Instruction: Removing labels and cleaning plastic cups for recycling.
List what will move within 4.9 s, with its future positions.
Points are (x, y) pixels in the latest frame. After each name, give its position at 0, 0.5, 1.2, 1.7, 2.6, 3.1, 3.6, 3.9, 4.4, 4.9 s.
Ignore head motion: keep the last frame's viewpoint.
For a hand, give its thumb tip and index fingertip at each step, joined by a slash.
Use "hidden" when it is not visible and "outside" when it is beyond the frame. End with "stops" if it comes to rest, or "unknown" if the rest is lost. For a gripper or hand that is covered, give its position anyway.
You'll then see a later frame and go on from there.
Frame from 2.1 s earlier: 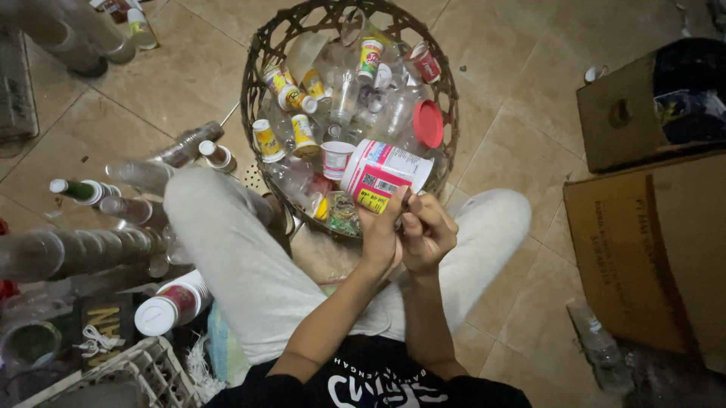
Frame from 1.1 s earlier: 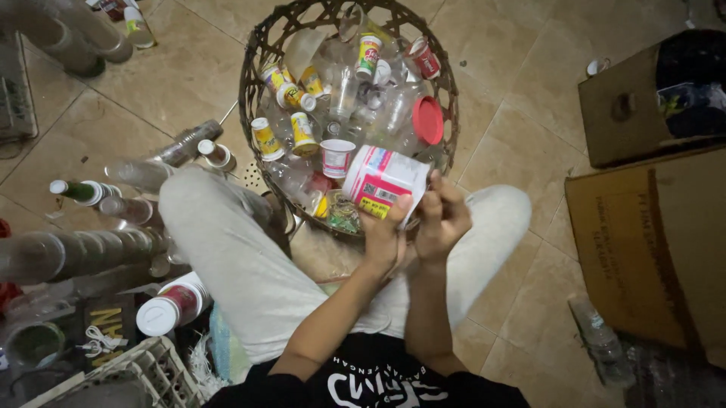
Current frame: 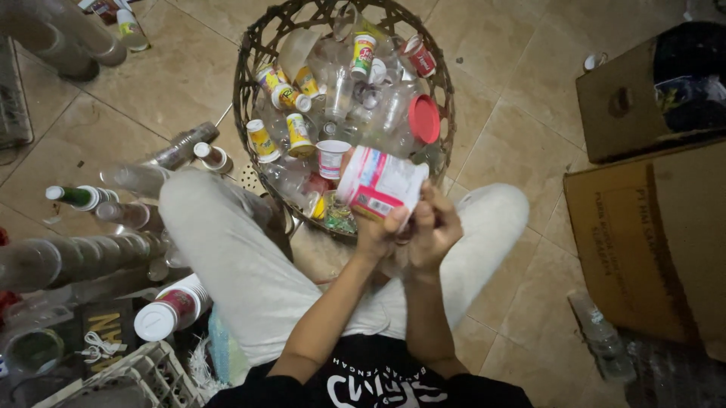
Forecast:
pink and white plastic tub: (383, 186) (368, 186) (359, 186) (366, 189) (374, 197) (373, 178) (362, 175) (381, 188) (379, 184) (385, 185)
left hand: (405, 208)/(382, 184) (385, 227)/(371, 188) (397, 204)/(348, 182) (397, 207)/(370, 182) (384, 241)/(390, 228) (398, 217)/(366, 175) (387, 194)/(349, 177) (402, 203)/(371, 183) (399, 207)/(386, 188) (400, 202)/(387, 192)
right hand: (414, 208)/(416, 195) (410, 233)/(412, 226) (402, 228)/(403, 221) (409, 234)/(411, 227) (422, 239)/(421, 231) (400, 236)/(402, 225) (387, 228)/(387, 214) (410, 223)/(408, 210) (399, 236)/(401, 228) (399, 229)/(399, 224)

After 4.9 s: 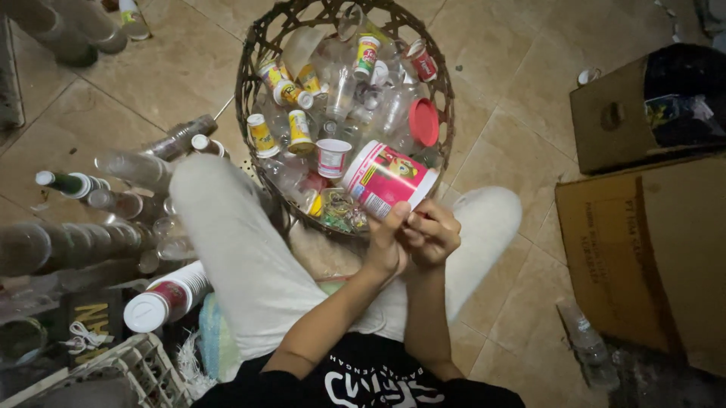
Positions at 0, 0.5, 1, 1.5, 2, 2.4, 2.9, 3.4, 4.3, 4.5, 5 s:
pink and white plastic tub: (389, 184) (386, 181) (331, 159) (307, 152) (316, 147) (317, 145) (332, 143) (342, 145) (331, 151) (325, 152) (357, 162)
left hand: (403, 201)/(390, 190) (402, 201)/(390, 186) (351, 176)/(336, 152) (322, 163)/(311, 141) (324, 166)/(318, 140) (316, 158)/(314, 135) (324, 152)/(337, 139) (343, 160)/(343, 142) (335, 167)/(326, 147) (328, 166)/(320, 144) (363, 158)/(353, 150)
right hand: (402, 227)/(402, 222) (403, 219)/(402, 214) (457, 184)/(432, 202) (448, 180)/(439, 151) (430, 195)/(427, 163) (427, 196)/(422, 166) (428, 193)/(422, 164) (426, 191)/(421, 170) (417, 190)/(410, 170) (416, 188)/(412, 172) (385, 217)/(392, 208)

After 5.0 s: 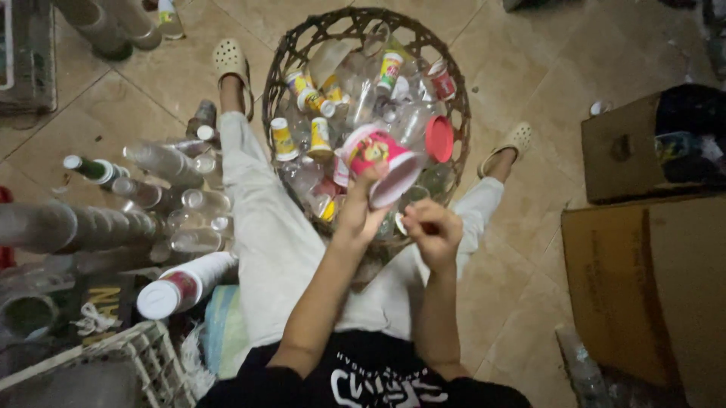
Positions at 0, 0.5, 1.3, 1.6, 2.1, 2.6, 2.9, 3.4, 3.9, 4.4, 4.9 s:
pink and white plastic tub: (383, 163) (397, 174) (419, 178) (399, 177) (400, 183) (402, 192) (404, 177) (419, 182) (423, 186) (415, 177) (390, 168)
left hand: (391, 159)/(380, 152) (437, 190)/(393, 143) (442, 190)/(415, 160) (431, 196)/(384, 155) (436, 208)/(405, 176) (430, 208)/(408, 180) (422, 190)/(403, 173) (434, 192)/(415, 173) (443, 199)/(424, 175) (438, 190)/(387, 143) (361, 149)/(394, 143)
right hand: (403, 220)/(412, 212) (414, 225)/(419, 226) (423, 219)/(430, 227) (424, 223)/(431, 228) (430, 225)/(434, 234) (445, 215)/(444, 229) (407, 231)/(414, 235) (426, 218)/(431, 228) (440, 211)/(443, 223) (471, 213)/(468, 224) (426, 219)/(433, 223)

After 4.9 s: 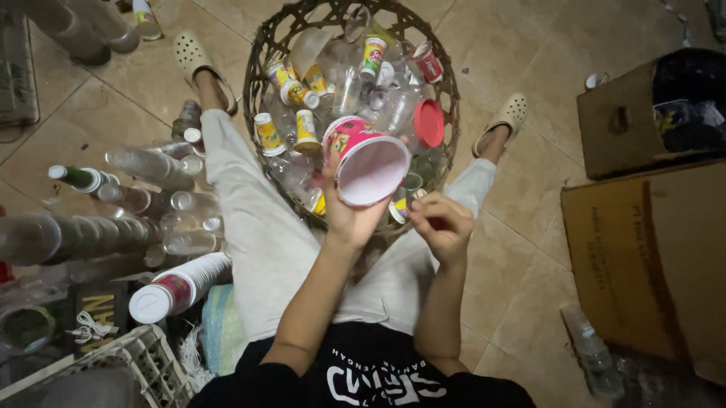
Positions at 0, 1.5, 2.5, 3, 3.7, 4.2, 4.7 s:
pink and white plastic tub: (366, 162) (382, 168) (388, 166) (387, 168) (382, 167) (387, 161) (372, 164)
red utility knife: (417, 210) (406, 204) (413, 204) (412, 201) (429, 209) (414, 210) (403, 219)
left hand: (333, 145)/(369, 136) (349, 152)/(379, 146) (355, 150)/(389, 148) (350, 145)/(384, 147) (345, 148)/(379, 145) (355, 162)/(376, 147) (335, 141)/(361, 141)
right hand: (410, 209)/(418, 213) (395, 207)/(402, 211) (405, 206)/(413, 213) (405, 203)/(411, 207) (424, 209)/(431, 213) (406, 213)/(413, 215) (387, 217)/(395, 220)

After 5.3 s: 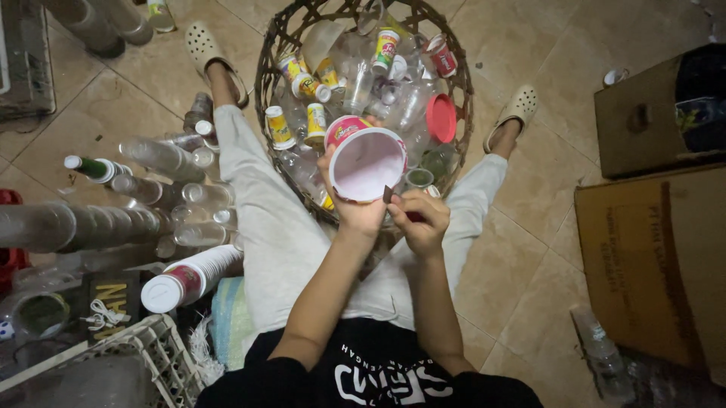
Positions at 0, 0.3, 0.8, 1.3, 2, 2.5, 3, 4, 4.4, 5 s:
pink and white plastic tub: (365, 159) (369, 158) (357, 159) (384, 165) (390, 159) (375, 160) (361, 159) (359, 155) (358, 164) (373, 168)
red utility knife: (396, 201) (395, 200) (473, 210) (418, 202) (424, 210) (395, 209) (429, 201) (385, 202) (395, 213) (400, 206)
left hand: (329, 142)/(355, 126) (333, 137)/(358, 122) (336, 138)/(362, 129) (350, 143)/(373, 141) (347, 143)/(374, 137) (339, 146)/(368, 133) (319, 143)/(346, 133) (321, 145)/(343, 132) (315, 145)/(352, 132) (337, 145)/(362, 137)
right hand: (388, 203)/(395, 210) (388, 202)/(394, 208) (456, 195)/(455, 204) (410, 201)/(416, 207) (412, 210)/(419, 212) (390, 213)/(392, 213) (413, 193)/(410, 198) (391, 200)/(394, 204) (392, 216)/(401, 219) (400, 209)/(408, 212)

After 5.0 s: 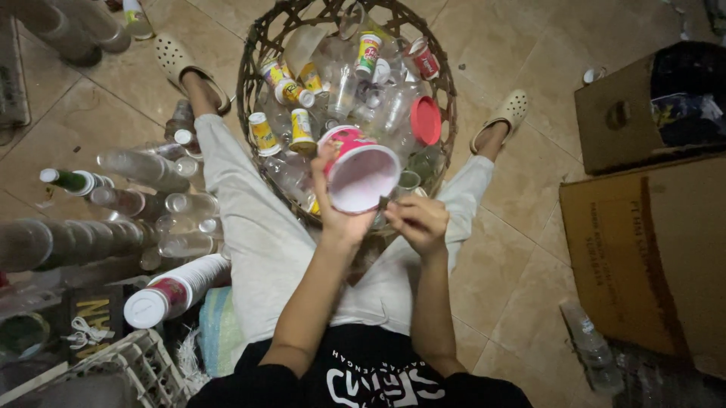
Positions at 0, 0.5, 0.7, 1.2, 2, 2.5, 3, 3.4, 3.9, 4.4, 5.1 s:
pink and white plastic tub: (360, 170) (377, 163) (384, 166) (396, 178) (398, 180) (398, 181) (402, 181) (392, 181) (405, 187) (399, 182) (400, 181)
red utility knife: (389, 206) (416, 207) (388, 220) (420, 199) (403, 220) (425, 208) (414, 223) (409, 225) (434, 210) (418, 221) hidden
left hand: (322, 147)/(348, 139) (353, 152)/(369, 142) (387, 162)/(367, 151) (411, 177)/(381, 165) (419, 181)/(386, 172) (422, 185)/(385, 174) (424, 188)/(389, 177) (412, 186)/(385, 176) (421, 194)/(399, 180) (420, 194)/(389, 177) (420, 192)/(398, 177)
right hand: (389, 209)/(397, 212) (408, 207)/(417, 216) (381, 222)/(388, 220) (406, 203)/(415, 211) (398, 223)/(406, 225) (415, 213)/(423, 223) (409, 225)/(416, 230) (405, 227)/(411, 230) (424, 214)/(432, 223) (417, 224)/(423, 230) (410, 221)/(416, 227)

